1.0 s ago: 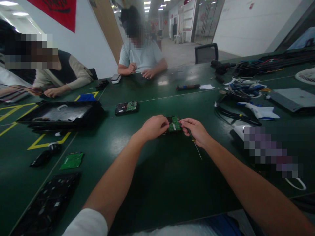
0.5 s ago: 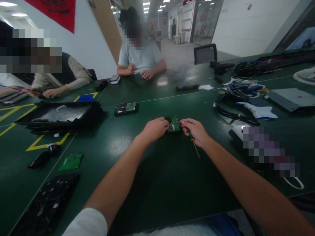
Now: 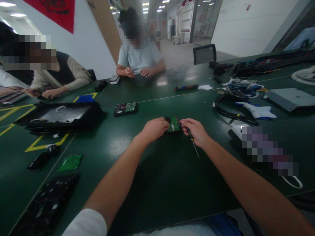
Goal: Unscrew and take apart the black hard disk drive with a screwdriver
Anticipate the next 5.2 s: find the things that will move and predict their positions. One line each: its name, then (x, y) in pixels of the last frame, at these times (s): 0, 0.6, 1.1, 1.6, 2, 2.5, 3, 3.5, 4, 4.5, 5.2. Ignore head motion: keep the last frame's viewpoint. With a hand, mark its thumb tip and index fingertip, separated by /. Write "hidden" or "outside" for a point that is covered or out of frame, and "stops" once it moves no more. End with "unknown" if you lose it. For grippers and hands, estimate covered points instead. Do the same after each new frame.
black and yellow screwdriver: (191, 137) (191, 137) (191, 137) (191, 137) (191, 137) (189, 137) (184, 123) (178, 117) (166, 109) (157, 107) (159, 108)
left hand: (167, 127)/(167, 129) (167, 127)/(167, 129) (167, 127)/(167, 129) (166, 127)/(166, 130) (166, 127)/(166, 130) (168, 125)/(168, 127) (182, 131)/(182, 123) (178, 124)/(179, 118) (169, 115)/(167, 102) (162, 112)/(160, 101) (164, 113)/(161, 102)
right hand: (181, 122)/(180, 122) (181, 122)/(180, 122) (180, 122)/(180, 122) (180, 122)/(180, 122) (180, 122)/(180, 122) (183, 122)/(182, 119) (185, 123)/(189, 116) (220, 127)/(232, 121) (177, 128)/(177, 120) (172, 134)/(170, 122) (175, 133)/(170, 126)

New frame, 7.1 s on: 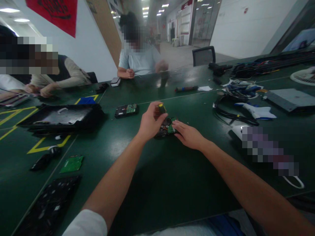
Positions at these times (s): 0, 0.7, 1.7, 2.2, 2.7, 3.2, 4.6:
left hand: (166, 115)/(163, 104) (166, 116)/(164, 104) (164, 114)/(158, 105) (166, 115)/(163, 103) (167, 118)/(170, 106) (166, 109)/(168, 109) (166, 105)/(167, 108)

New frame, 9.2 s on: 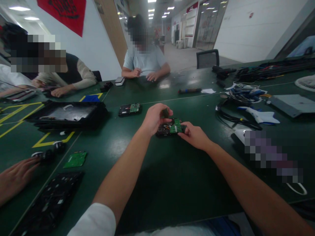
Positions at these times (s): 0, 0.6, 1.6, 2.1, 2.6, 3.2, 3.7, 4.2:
black and yellow screwdriver: (165, 115) (166, 115) (169, 114) (172, 116) (169, 116) (165, 111) (169, 111) (170, 112)
left hand: (167, 106)/(169, 109) (168, 105)/(170, 108) (171, 105)/(174, 107) (175, 105)/(177, 109) (172, 107)/(173, 110) (171, 107)/(172, 104) (176, 110)/(174, 107) (173, 109)/(174, 104)

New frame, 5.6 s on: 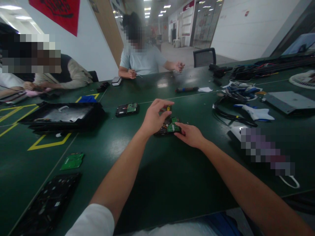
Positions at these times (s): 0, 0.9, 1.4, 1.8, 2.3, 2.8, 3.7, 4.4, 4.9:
left hand: (168, 111)/(173, 104) (171, 113)/(173, 105) (174, 112)/(172, 105) (175, 109)/(171, 107) (172, 109)/(174, 109) (164, 106)/(169, 108) (167, 105)/(166, 108) (167, 105)/(168, 108) (167, 106)/(168, 109)

